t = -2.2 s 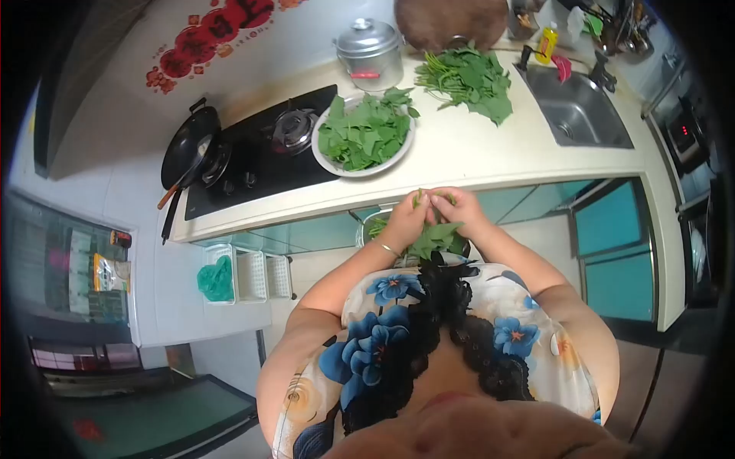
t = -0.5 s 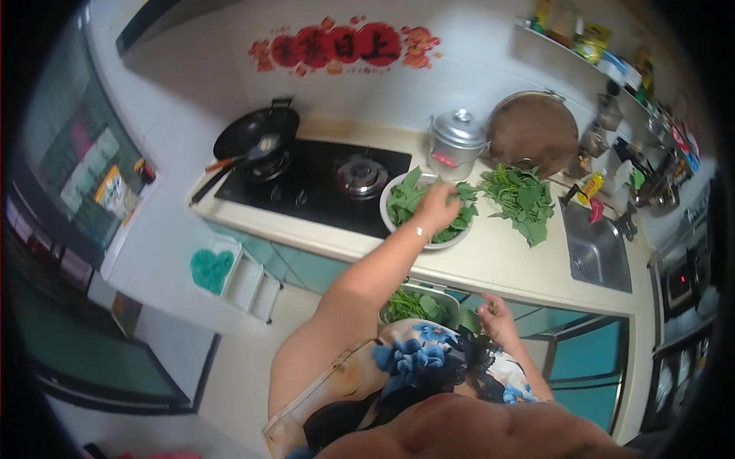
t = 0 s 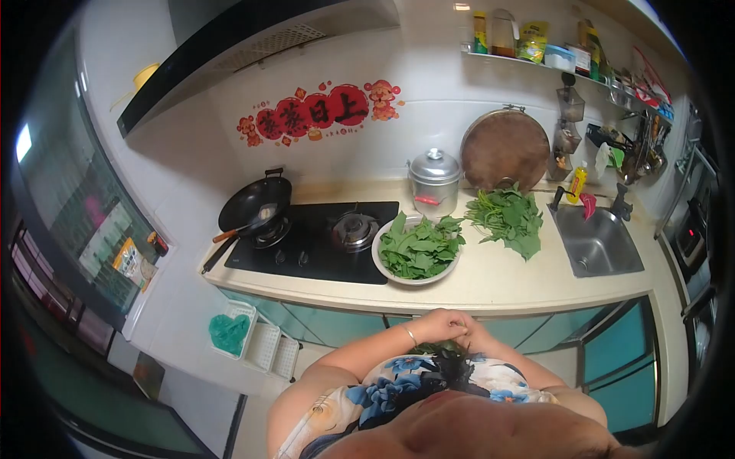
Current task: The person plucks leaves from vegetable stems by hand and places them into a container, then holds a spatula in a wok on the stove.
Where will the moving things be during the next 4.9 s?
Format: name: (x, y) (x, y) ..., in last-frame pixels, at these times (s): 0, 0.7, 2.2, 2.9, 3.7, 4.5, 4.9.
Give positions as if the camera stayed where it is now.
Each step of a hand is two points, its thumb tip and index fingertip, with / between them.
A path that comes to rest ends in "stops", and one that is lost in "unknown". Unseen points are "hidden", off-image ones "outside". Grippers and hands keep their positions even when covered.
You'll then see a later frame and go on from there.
handful of green leaves with thin stalks: (442, 347) (453, 341) (471, 296) (480, 307) (469, 309) (511, 293) (502, 315)
left hand: (464, 332)/(465, 331) (456, 318)/(456, 323) (427, 305)/(430, 304) (463, 291)/(466, 290) (461, 295)/(463, 296) (425, 317)/(424, 317) (428, 325)/(430, 327)
right hand: (453, 336)/(450, 316) (471, 324)/(468, 319) (521, 272)/(517, 268) (479, 294)/(477, 294) (474, 295)/(472, 291) (545, 276)/(543, 274) (526, 294)/(525, 291)

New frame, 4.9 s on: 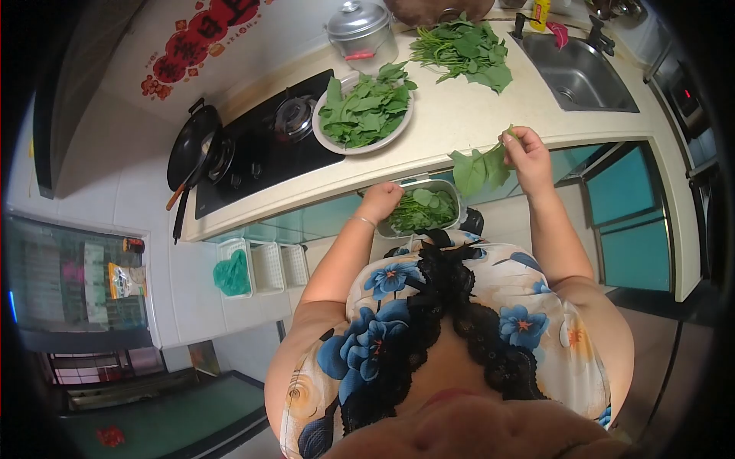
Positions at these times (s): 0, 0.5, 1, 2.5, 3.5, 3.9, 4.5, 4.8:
handful of green leaves with thin stalks: (481, 168) (453, 192) (437, 188) (449, 157) (433, 134) (432, 171) (435, 156) (442, 144)
left hand: (400, 194)/(403, 195) (420, 181)/(421, 169) (421, 173)/(424, 169) (393, 171)/(394, 170) (426, 166)/(431, 167) (423, 166)/(425, 165) (419, 169)/(422, 169) (401, 171)/(402, 170)
right hand: (506, 137)/(504, 134) (459, 165)/(458, 161) (438, 171)/(429, 164) (497, 117)/(490, 114) (452, 164)/(451, 159) (440, 173)/(435, 166) (446, 152)/(446, 151) (502, 119)/(497, 120)

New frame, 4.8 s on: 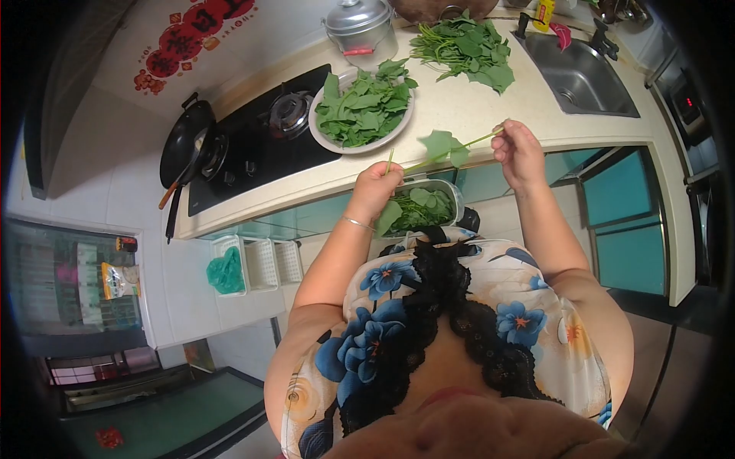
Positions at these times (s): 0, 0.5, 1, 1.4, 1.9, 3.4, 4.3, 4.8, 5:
handful of green leaves with thin stalks: (446, 148) (506, 148) (511, 152) (491, 156) (445, 158) hidden hidden hidden hidden
branching leafy vegetable stem: hidden hidden hidden hidden hidden hidden (459, 95) (407, 153) (391, 174)
left hand: (402, 174)/(403, 173) (402, 188)/(404, 188) (411, 193)/(406, 193) (406, 195)/(402, 192) (393, 211)/(395, 212) (389, 98)/(373, 81) (443, 122)/(445, 119) (392, 187)/(389, 182) (375, 202)/(371, 197)
right hand: (508, 124)/(502, 125) (547, 126)/(538, 128) (541, 133)/(534, 134) (512, 136)/(508, 137) (458, 133)/(456, 138) (451, 78)/(449, 82) (439, 147)/(436, 151) (426, 174)/(425, 165) (411, 193)/(404, 184)

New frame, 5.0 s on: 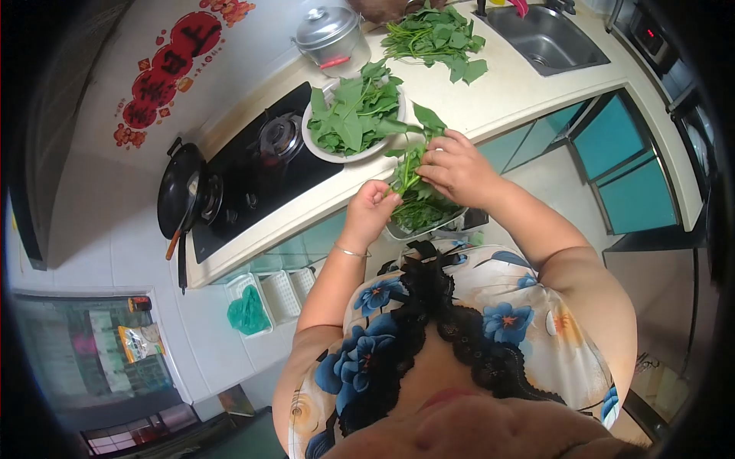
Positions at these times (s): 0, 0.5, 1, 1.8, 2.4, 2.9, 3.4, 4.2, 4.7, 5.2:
branching leafy vegetable stem: (409, 166) (403, 173) (411, 170) (414, 192) (410, 195) (368, 208) (363, 201) (392, 205) (381, 192) (393, 201)
bunch of broad green leaves: hidden hidden hidden (463, 208) (453, 205) (404, 123) (418, 228) (447, 181) (452, 207) (457, 235)
left hand: (397, 198)/(392, 195) (395, 199)/(385, 198) (409, 197)/(401, 199) (403, 211)/(404, 204) (402, 215)/(400, 213) (354, 235)/(354, 233) (351, 223)/(356, 218) (387, 227)/(385, 221) (378, 210)/(376, 210) (384, 222)/(383, 216)
right hand: (434, 179)/(426, 172) (425, 190)/(426, 182) (428, 180)/(429, 175) (434, 192)/(428, 183) (426, 181)/(429, 179) (363, 106)/(349, 97) (381, 196)/(376, 188) (408, 207)/(398, 202) (399, 244)/(400, 240) (428, 205)/(421, 196)

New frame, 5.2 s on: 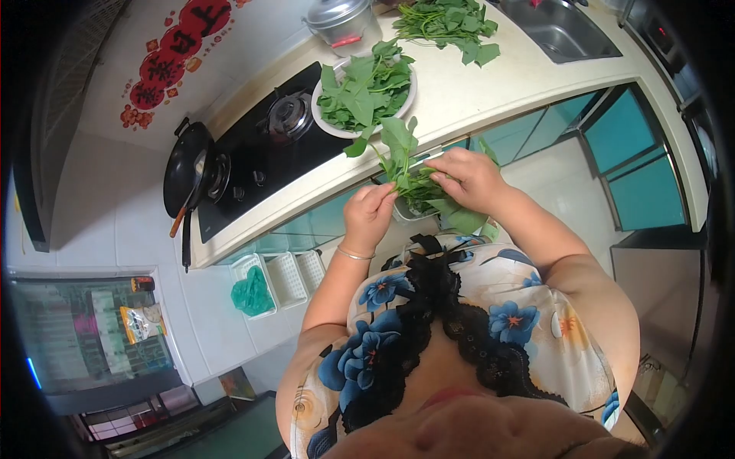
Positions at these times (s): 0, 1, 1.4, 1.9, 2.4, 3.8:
branching leafy vegetable stem: (403, 172) (403, 177) (406, 172) (421, 187) hidden hidden
bunch of broad green leaves: (469, 208) (464, 208) (475, 195) (480, 195) (466, 205) (503, 182)
left hand: (393, 194)/(392, 187) (384, 190)/(388, 185) (378, 177)/(387, 178) (400, 182)/(391, 172) (425, 175)/(431, 171) (471, 150)/(473, 150)
right hand: (440, 176)/(432, 166) (452, 159)/(448, 149) (473, 152)/(470, 144) (477, 156)/(471, 146) (445, 173)/(443, 168) (486, 144)/(483, 143)

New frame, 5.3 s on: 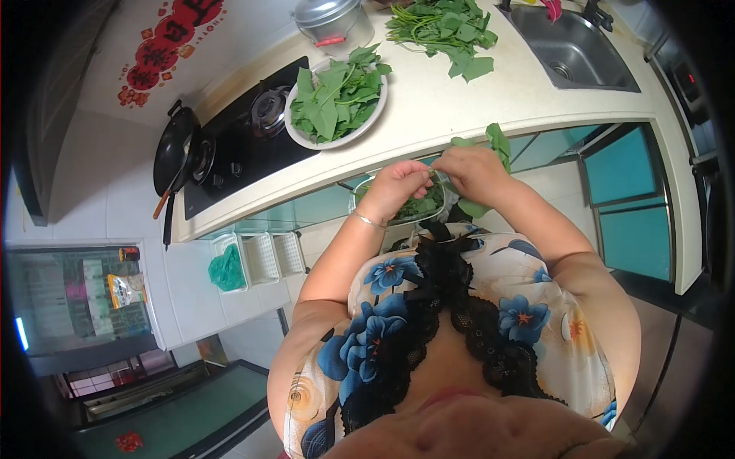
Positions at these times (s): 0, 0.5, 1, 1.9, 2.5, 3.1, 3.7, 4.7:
bunch of broad green leaves: (482, 172) (458, 210) (450, 212) (485, 191) (483, 199) (454, 220) (435, 218) (431, 224)
left hand: (427, 175)/(431, 175) (422, 175)/(426, 174) (422, 174)/(425, 173) (389, 186)/(388, 186) (388, 182)/(387, 181) (433, 175)/(440, 168) (441, 178)/(442, 178) (432, 186)/(436, 182)
right hand: (453, 170)/(439, 166) (435, 176)/(431, 172) (439, 166)/(436, 163) (499, 135)/(494, 133) (491, 148)/(487, 146) (450, 155)/(439, 161) (440, 168)/(428, 165) (435, 191)/(438, 185)

